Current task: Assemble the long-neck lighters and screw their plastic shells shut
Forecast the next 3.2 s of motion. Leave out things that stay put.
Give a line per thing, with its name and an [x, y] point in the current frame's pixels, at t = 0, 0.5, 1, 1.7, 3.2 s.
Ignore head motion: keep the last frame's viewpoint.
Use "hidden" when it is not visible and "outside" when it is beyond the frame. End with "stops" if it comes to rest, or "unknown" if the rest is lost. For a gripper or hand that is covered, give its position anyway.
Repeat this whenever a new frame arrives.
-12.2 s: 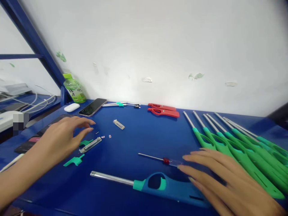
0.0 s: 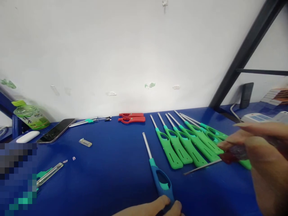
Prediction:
blue long-neck lighter: hidden [159, 147] [154, 143] [154, 143] hidden
screwdriver with red and clear handle: hidden hidden [202, 154] [143, 174] [156, 163]
red lighter shell half: [132, 119] [132, 119] [131, 118] [132, 127] [124, 177]
red lighter shell half: [132, 121] [132, 121] [131, 119] [132, 128] [130, 144]

